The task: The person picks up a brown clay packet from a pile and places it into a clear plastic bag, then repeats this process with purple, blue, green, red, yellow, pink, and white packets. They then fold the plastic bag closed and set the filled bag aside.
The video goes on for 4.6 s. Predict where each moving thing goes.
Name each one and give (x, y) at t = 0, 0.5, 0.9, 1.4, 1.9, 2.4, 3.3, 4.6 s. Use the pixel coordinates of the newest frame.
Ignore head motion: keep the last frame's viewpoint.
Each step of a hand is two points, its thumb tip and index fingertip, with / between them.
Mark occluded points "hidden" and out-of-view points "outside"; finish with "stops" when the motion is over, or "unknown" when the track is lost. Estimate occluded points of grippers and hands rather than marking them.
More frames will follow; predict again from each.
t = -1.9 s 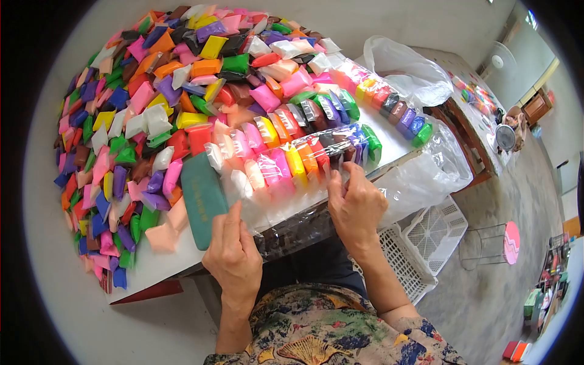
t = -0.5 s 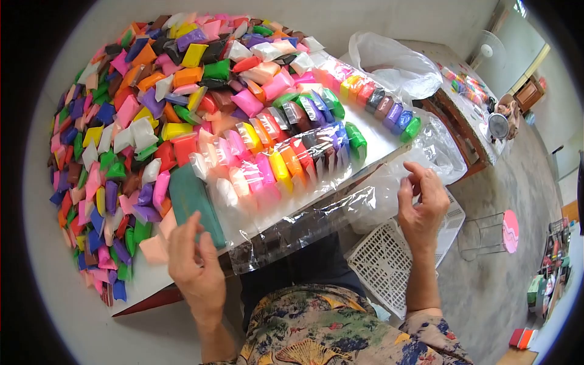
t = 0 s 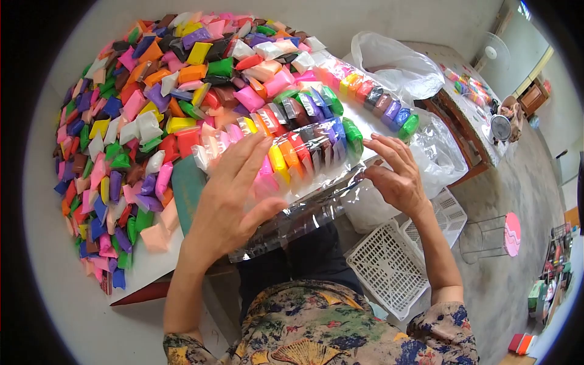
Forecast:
left hand: (286, 202)/(263, 141) (301, 201)/(286, 150) (296, 219)/(284, 156) (257, 271)/(255, 196) (238, 233)/(242, 214) (223, 190)/(230, 191) (231, 207)/(210, 193) (245, 215)/(239, 220)
right hand: (372, 174)/(370, 168) (368, 162)/(368, 156) (358, 151)/(361, 149) (359, 143)/(359, 143) (361, 146)/(362, 146) (362, 145)/(363, 146) stops

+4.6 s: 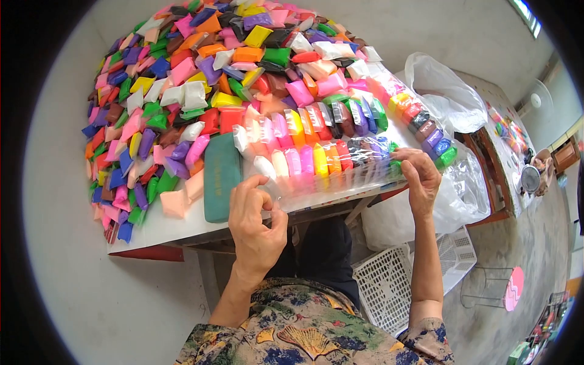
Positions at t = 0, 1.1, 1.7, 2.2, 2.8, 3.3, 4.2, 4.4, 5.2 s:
clear plastic bag of colorful clay packets: (330, 162) (336, 167) (341, 167) stops
left hand: (272, 204)/(265, 208) (274, 190)/(267, 196) (286, 194)/(277, 200) (285, 185)/(278, 190) (271, 175)/(269, 186) (270, 172)/(264, 183) (264, 175)/(260, 180) (258, 182)/(253, 165) (361, 187)/(354, 151)
right hand: (403, 163)/(401, 163) (406, 163)/(403, 165) (414, 160)/(409, 162) (415, 157)/(408, 159) (413, 151)/(408, 158) (408, 148)/(410, 157) (409, 147)/(413, 161) stops

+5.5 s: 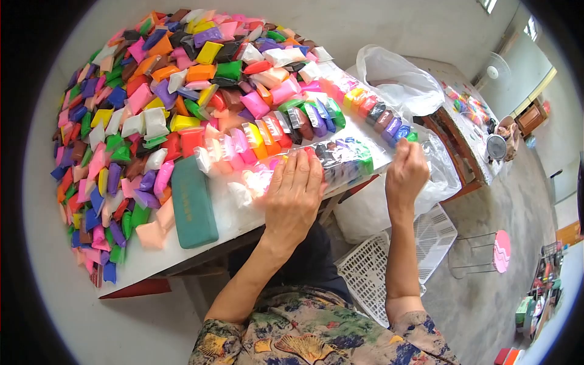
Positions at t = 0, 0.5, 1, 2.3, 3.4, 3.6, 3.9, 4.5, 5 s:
clear plastic bag of colorful clay packets: (307, 171) (309, 171) (303, 174) (293, 167) (328, 183) (333, 187) (341, 201) (320, 181) (311, 166)
left hand: (323, 185)/(314, 155) (311, 189)/(299, 163) (282, 201)/(266, 174) (270, 215)/(262, 189) (295, 246)/(283, 221) (317, 273)/(307, 248) (290, 266)/(284, 245) (274, 207)/(253, 175) (269, 195)/(246, 176)
right hand: (394, 142)/(395, 146) (335, 174)/(333, 156) (343, 171)/(346, 157) (281, 202)/(272, 184) (330, 202)/(322, 194) (318, 215)/(340, 189) (355, 246)/(368, 199) (370, 187)/(344, 157) (363, 170)/(347, 134)

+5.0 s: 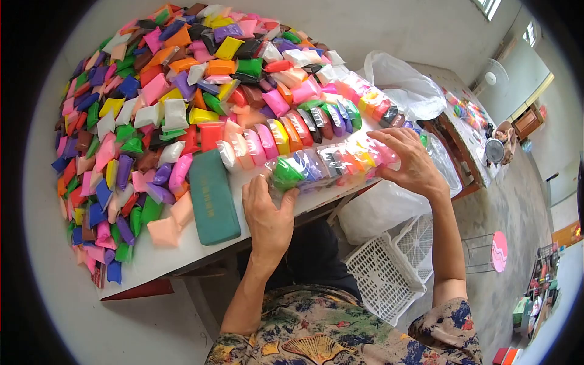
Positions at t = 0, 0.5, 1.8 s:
left hand: (294, 191)/(272, 171) (290, 187)/(270, 167) (269, 182)/(270, 179)
right hand: (382, 168)/(369, 134) (381, 172)/(376, 138) (393, 167)/(425, 142)

